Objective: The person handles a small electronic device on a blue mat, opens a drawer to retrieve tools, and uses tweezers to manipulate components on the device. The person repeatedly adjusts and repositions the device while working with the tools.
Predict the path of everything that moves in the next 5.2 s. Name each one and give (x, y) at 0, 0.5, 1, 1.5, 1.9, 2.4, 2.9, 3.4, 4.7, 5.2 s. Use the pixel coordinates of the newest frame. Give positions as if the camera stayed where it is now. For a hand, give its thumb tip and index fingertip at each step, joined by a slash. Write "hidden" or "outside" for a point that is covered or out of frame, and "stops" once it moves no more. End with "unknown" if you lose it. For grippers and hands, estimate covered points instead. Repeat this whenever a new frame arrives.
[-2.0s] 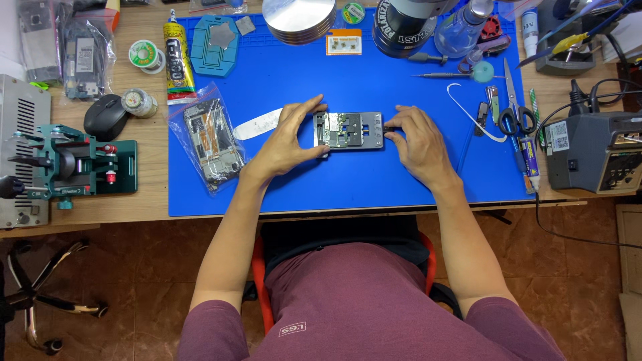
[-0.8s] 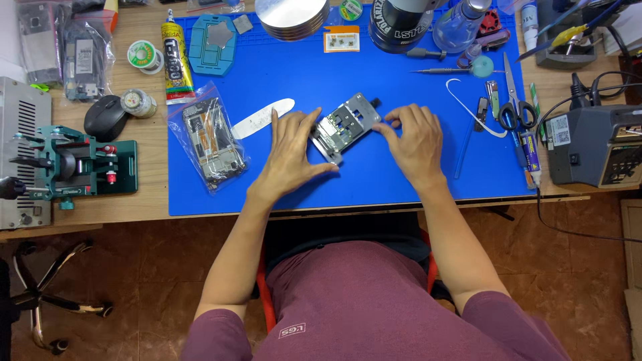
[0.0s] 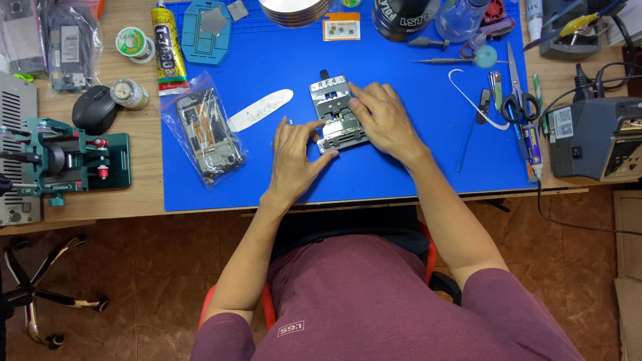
metal circuit board holder with board: (337, 114) (336, 115) (337, 115) (338, 114) (337, 113) (339, 114) (356, 116) (342, 122) (348, 123) (348, 123)
left hand: (337, 154)/(323, 123) (301, 79)/(301, 76) (333, 63)/(314, 80) (333, 63)/(311, 71) (335, 65)/(315, 73) (334, 57)/(304, 71) (372, 114)/(363, 67) (337, 165)/(306, 95) (326, 157)/(315, 98) (326, 157)/(327, 123)
right hand: (354, 100)/(348, 89) (362, 127)/(363, 115) (358, 138)/(363, 114) (356, 141)/(362, 115) (356, 142)/(362, 114) (356, 144)/(362, 115) (338, 167)/(340, 158) (379, 103)/(377, 97) (385, 115)/(387, 114) (386, 116)/(387, 114)

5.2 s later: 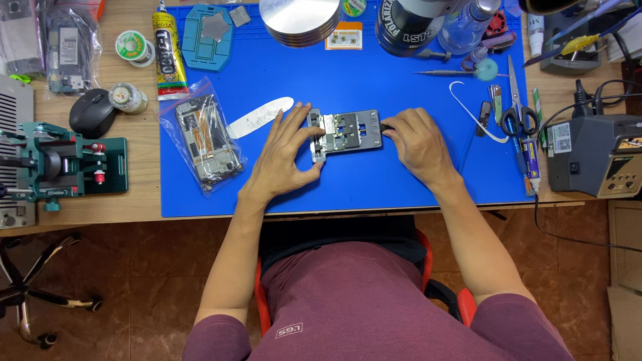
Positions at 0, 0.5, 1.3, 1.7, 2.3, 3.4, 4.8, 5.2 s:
metal circuit board holder with board: (347, 132) (347, 132) (346, 132) (346, 133) (345, 132) (325, 127) stops
left hand: (324, 166)/(325, 132) (322, 166)/(321, 118) (321, 166)/(313, 110) (321, 165)/(313, 110) (324, 165)/(309, 104) (294, 136)/(293, 122) (301, 162)/(300, 150) (313, 228)/(310, 237)
right hand: (385, 127)/(386, 125) (384, 128)/(385, 126) (384, 129)/(384, 126) (383, 129)/(384, 126) (383, 132)/(382, 128) (371, 189)/(372, 183) (344, 222)/(361, 224) (374, 241)/(378, 237)

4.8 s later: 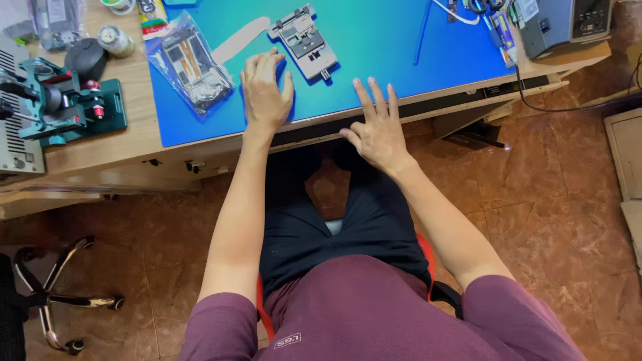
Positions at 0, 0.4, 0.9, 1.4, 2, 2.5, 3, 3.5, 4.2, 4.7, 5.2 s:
phone frame in clear zip bag: (191, 66) (191, 66) (191, 66) (191, 66) (191, 66) (191, 66) (191, 66) (191, 66) (209, 44) (195, 29) (206, 62)
wide shallow gray drawer: (406, 112) (406, 112) (405, 117) (410, 146) (408, 164) (413, 162) (408, 148) (404, 131) stops
left hand: (287, 72)/(284, 59) (309, 129)/(307, 138) (293, 150)/(289, 153) (343, 217)/(348, 218) (317, 149)/(322, 143) (316, 126)/(320, 121) (314, 106)/(316, 102) (293, 104)/(293, 101) (240, 80)/(210, 47) (199, 62)/(184, 50) (153, 114)/(153, 115)
right hand: (339, 131)/(356, 133) (371, 144)/(373, 139) (400, 119)/(402, 124) (390, 200)/(396, 223) (381, 223)/(385, 212) (382, 214)/(387, 213) (373, 176)/(375, 174) (317, 99)/(317, 92) (269, 62)/(265, 41) (303, 29)/(304, 17) (222, 96)/(210, 87)

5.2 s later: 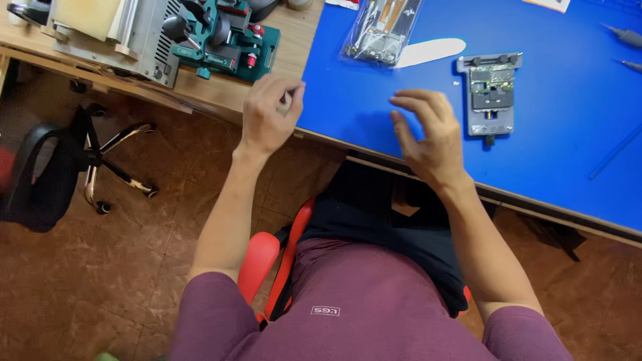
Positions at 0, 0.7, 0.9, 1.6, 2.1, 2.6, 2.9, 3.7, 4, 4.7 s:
small white tool drawer: (259, 117) (266, 120) (264, 120) (267, 112) (260, 133) (239, 147) (243, 152) (243, 170) stops
left hand: (306, 88)/(305, 88) (283, 136)/(277, 125) (275, 133)/(267, 129) (275, 107)/(264, 100) (256, 168)/(250, 153) (213, 187)/(226, 186) (211, 136)/(216, 132) (242, 147)/(238, 129) (233, 144)/(232, 127) (209, 140)/(207, 136)
right hand: (392, 111)/(389, 99) (316, 126)/(314, 121) (313, 128)/(314, 123) (313, 127)/(313, 125) (308, 135)/(310, 131) (283, 193)/(295, 191) (281, 201)/(295, 199) (264, 228)/(280, 230) (249, 202)/(257, 190) (271, 150)/(270, 155)

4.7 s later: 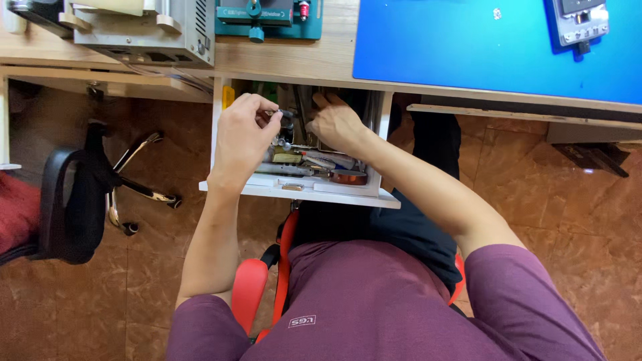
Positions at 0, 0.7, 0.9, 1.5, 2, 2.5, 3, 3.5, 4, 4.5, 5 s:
metal circuit board holder with board: (581, 17) (581, 17) (581, 17) (581, 17) (581, 17) (581, 17) (581, 17) (581, 17) (581, 17) (581, 17) outside
small white tool drawer: (299, 146) (299, 146) (299, 146) (299, 146) (299, 146) (299, 146) (299, 146) (299, 146) (309, 141) (353, 90) hidden
bunch of thin red, black and silver hand tools: hidden (305, 121) (307, 114) (333, 87) (436, 33) (493, 13) (478, 16) (480, 2) stops
silver curved tweezers: hidden hidden hidden hidden hidden hidden hidden (328, 121) (576, 42) outside outside
left hand: (277, 115)/(275, 111) (265, 104)/(267, 102) (272, 102)/(272, 100) (326, 77)/(323, 61) (281, 80)/(288, 70) (273, 92)/(266, 92) (276, 100)/(276, 95) (307, 111)/(316, 104) (381, 183)/(378, 162) (428, 74)/(439, 64) (449, 31)/(453, 19)
right hand: (319, 125)/(318, 131) (312, 125)/(309, 118) (329, 101)/(319, 93) (331, 106)/(324, 103) (432, 35)/(429, 45) outside (491, 7)/outside (343, 136)/(340, 124) (593, 21)/(608, 1) outside (559, 28)/outside

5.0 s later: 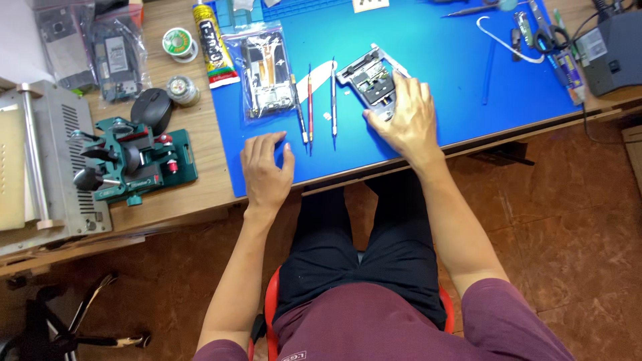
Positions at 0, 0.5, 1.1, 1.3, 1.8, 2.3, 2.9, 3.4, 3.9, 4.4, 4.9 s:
metal circuit board holder with board: (370, 82) (371, 83) (379, 102) (381, 103) (383, 102) (395, 96) (401, 100) (403, 98) (404, 93) stops
bunch of thin red, black and silver hand tools: (312, 106) (313, 101) (323, 91) (326, 85) (333, 58) (336, 53) (348, 44) (371, 19) stops
silver curved tweezers: (392, 61) (392, 61) (392, 61) (392, 61) (392, 61) (392, 61) (394, 62) (411, 46) (411, 46) (414, 24) (429, 31)
left hand: (286, 145)/(286, 136) (317, 124)/(306, 112) (328, 113)/(315, 92) (330, 107)/(318, 88) (333, 81)/(324, 65) (334, 79)/(323, 64) (339, 69)/(331, 57) (390, 132)/(381, 66) (389, 130)/(375, 67) (357, 69)/(354, 49) (363, 47)/(372, 41)
right hand: (367, 115)/(393, 72) (366, 114)/(391, 75) (377, 136)/(397, 85) (378, 132)/(400, 83) (379, 135)/(398, 78) (420, 116)/(405, 73) (402, 62)/(400, 57) (426, 118)/(422, 77) (424, 110)/(420, 70) (422, 32)/(421, 28) (412, 47)/(413, 41)

